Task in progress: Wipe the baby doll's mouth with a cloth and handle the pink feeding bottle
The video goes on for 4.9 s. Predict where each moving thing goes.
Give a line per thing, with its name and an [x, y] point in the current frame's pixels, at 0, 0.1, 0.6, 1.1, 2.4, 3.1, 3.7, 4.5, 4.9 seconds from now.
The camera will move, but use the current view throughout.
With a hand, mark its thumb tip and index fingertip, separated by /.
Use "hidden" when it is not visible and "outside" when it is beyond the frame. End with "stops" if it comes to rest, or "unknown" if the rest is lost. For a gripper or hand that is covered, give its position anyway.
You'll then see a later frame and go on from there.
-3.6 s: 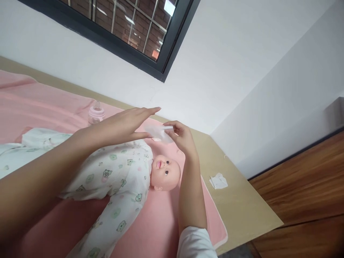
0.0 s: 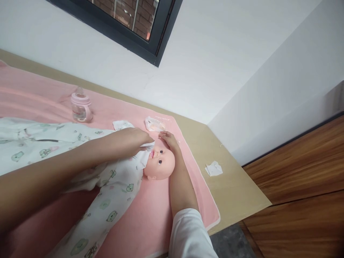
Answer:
small white cloth: hidden [147, 146] [148, 146] [149, 146] [150, 150] [149, 144] [146, 152] stops

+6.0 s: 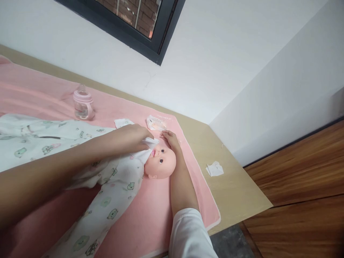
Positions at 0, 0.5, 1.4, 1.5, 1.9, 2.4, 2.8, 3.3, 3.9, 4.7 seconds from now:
small white cloth: [149, 145] [151, 144] [151, 150] [150, 150] [150, 147] [149, 142] [148, 126] [143, 123] [139, 115] [167, 134]
left hand: [144, 145]/[140, 145] [147, 144]/[142, 147] [146, 152]/[154, 156] [147, 150]/[154, 156] [146, 147]/[152, 150] [140, 143]/[150, 147] [145, 128]/[152, 130] [138, 124]/[145, 127] [134, 115]/[140, 111] [78, 83]/[71, 85]
right hand: [163, 133]/[162, 132] [163, 133]/[162, 132] [163, 133]/[162, 132] [163, 133]/[162, 132] [163, 133]/[162, 132] [163, 134]/[162, 132] [164, 131]/[163, 130] [147, 126]/[148, 104] [145, 119]/[151, 91] [174, 129]/[171, 128]

